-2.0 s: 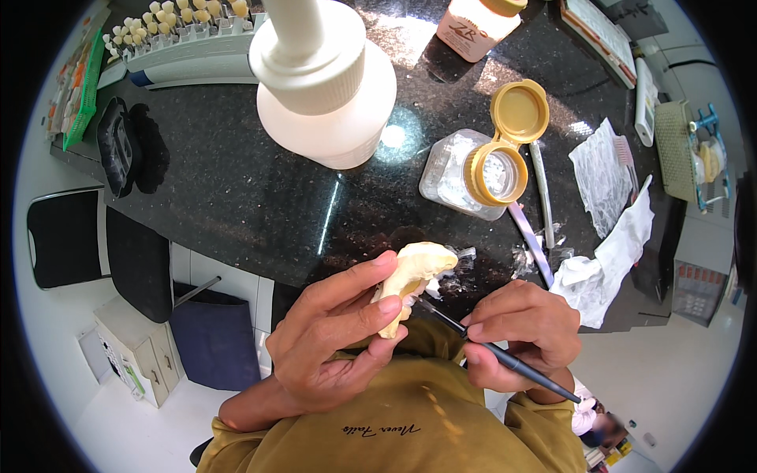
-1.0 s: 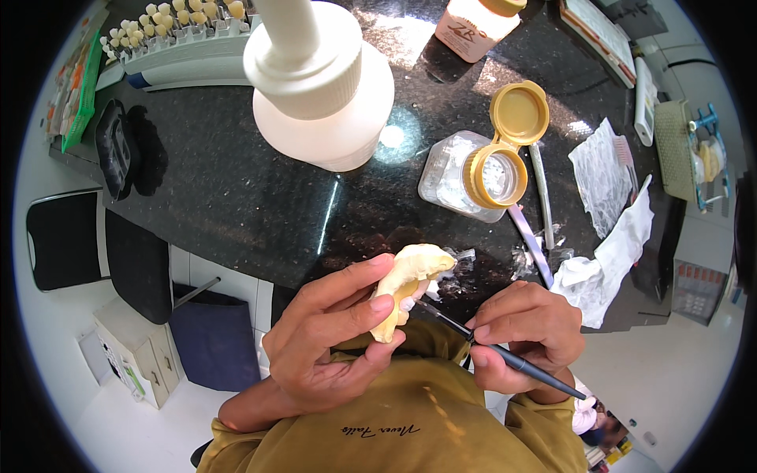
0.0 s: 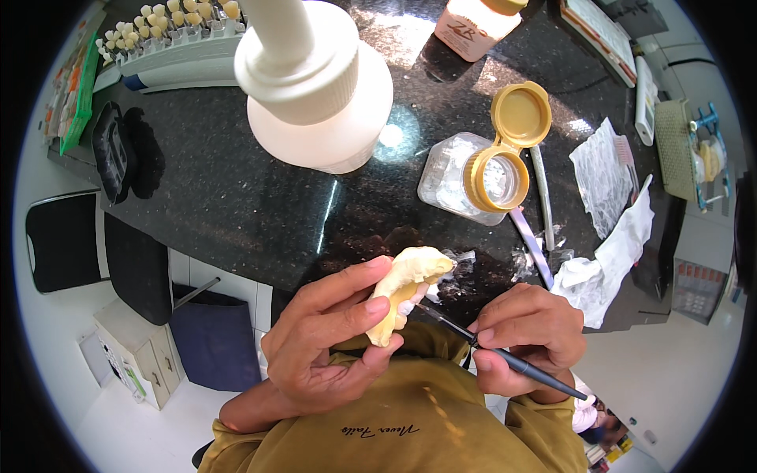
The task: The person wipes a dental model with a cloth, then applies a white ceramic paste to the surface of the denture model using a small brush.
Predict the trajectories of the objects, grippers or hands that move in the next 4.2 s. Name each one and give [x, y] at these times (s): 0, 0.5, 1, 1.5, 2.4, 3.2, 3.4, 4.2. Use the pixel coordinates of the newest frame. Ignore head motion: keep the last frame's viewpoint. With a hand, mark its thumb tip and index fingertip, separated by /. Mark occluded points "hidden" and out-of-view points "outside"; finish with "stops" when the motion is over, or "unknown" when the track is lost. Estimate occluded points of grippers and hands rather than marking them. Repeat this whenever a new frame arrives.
small dark-handled brush: [503, 355] [497, 360] [495, 361] [495, 361] [511, 346] [499, 363] [485, 366] [484, 366]
right hand: [462, 350]/[481, 332] [456, 351]/[473, 338] [455, 350]/[469, 339] [457, 353]/[471, 343] [473, 328]/[484, 315] [461, 359]/[480, 339] [451, 360]/[470, 345] [448, 357]/[468, 342]

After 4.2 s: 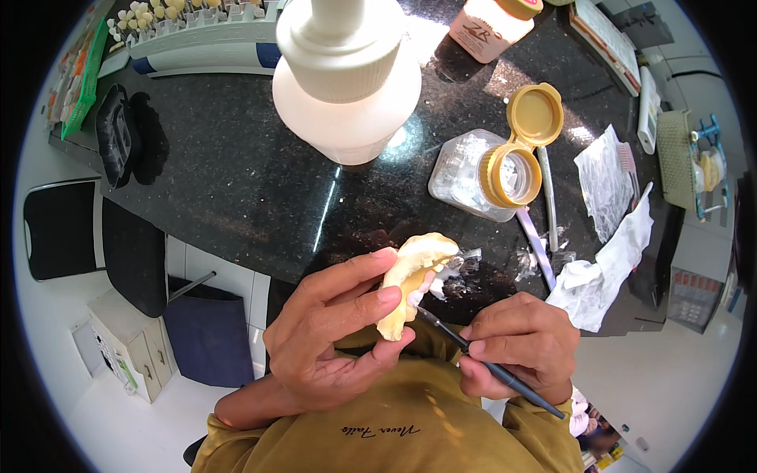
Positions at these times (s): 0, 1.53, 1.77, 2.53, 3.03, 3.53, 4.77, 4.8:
yellow dental model: [410, 276] [416, 275] [416, 275] [417, 276] [417, 276] [470, 311] [533, 330] [534, 330]
small dark-handled brush: [488, 364] [487, 362] [488, 362] [489, 362] [509, 351] [627, 312] [645, 267] [644, 264]
white paper tissue: [625, 246] [625, 246] [625, 246] [625, 246] [625, 246] [625, 246] [596, 264] [593, 262]
left hand: [408, 334]/[390, 293] [409, 322]/[406, 295] [412, 321]/[407, 297] [411, 321]/[411, 296] [404, 332]/[402, 297] [452, 361]/[454, 322] [522, 362]/[507, 287] [523, 363]/[509, 289]

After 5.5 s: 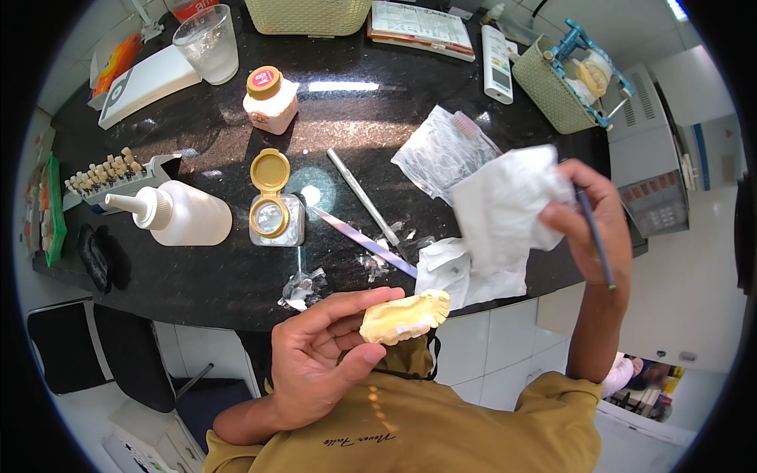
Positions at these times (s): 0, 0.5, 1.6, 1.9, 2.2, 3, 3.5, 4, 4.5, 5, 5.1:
yellow dental model: [405, 317] [402, 329] [376, 334] [393, 334] [385, 323] [280, 304] [279, 308] [280, 307] [281, 309] stops
small dark-handled brush: [590, 219] [503, 272] [475, 304] [517, 294] [571, 160] [403, 311] [397, 324] [394, 327] [396, 328] [369, 344] [366, 343]
white paper tissue: [509, 209] [437, 268] [431, 293] [419, 274] [497, 168] [489, 169] stops
left hand: [382, 348]/[383, 290] [387, 362]/[384, 302] [387, 359]/[380, 303] [385, 363]/[377, 307] [380, 367]/[367, 325] [297, 344]/[257, 310] [302, 351]/[254, 318] [303, 351]/[253, 317] [303, 349]/[258, 317] stops
right hand: [540, 214]/[541, 181] [457, 314]/[441, 289] [438, 362]/[406, 330] [450, 315]/[451, 278] [543, 120]/[536, 119] [373, 312]/[367, 296] [362, 319]/[372, 306] [358, 323]/[367, 307] [361, 322]/[372, 309] [358, 354]/[354, 337] [352, 350]/[350, 334]

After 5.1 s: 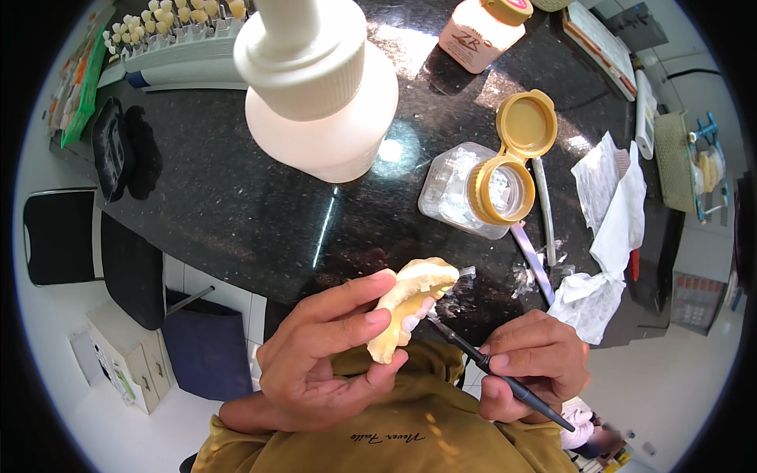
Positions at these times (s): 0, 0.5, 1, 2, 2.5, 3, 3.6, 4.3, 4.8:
yellow dental model: [407, 304] [410, 303] [409, 305] [410, 303] [382, 286] [390, 286] [398, 296] [399, 296] [406, 297]
small dark-handled brush: [500, 372] [496, 372] [501, 371] hidden [629, 256] [636, 328] [528, 357] [520, 359] [524, 372]
left hand: [406, 352]/[382, 311] [409, 351]/[387, 313] [407, 351]/[389, 315] [396, 350]/[373, 304] [379, 338]/[341, 282] [380, 334]/[347, 283] [395, 348]/[365, 298] [402, 353]/[368, 306] [406, 348]/[384, 311]
right hand: [470, 373]/[492, 361] [464, 369]/[487, 354] [481, 374]/[507, 359] unknown

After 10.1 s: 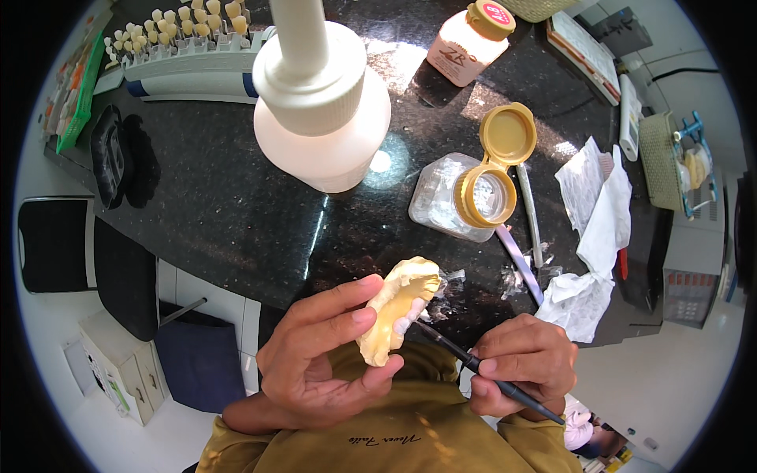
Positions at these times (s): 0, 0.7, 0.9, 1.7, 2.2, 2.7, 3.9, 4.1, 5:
small dark-handled brush: [488, 372] [508, 365] [505, 362] [512, 361] [494, 374] stops
left hand: [403, 357]/[366, 311] [396, 358]/[363, 318] [400, 355]/[364, 317] [396, 350]/[368, 320] [398, 348]/[367, 315] [399, 349]/[373, 320] stops
right hand: [459, 374]/[482, 361] [466, 353]/[483, 339] [467, 352]/[481, 339] [478, 366]/[497, 349] [458, 362]/[481, 349] stops

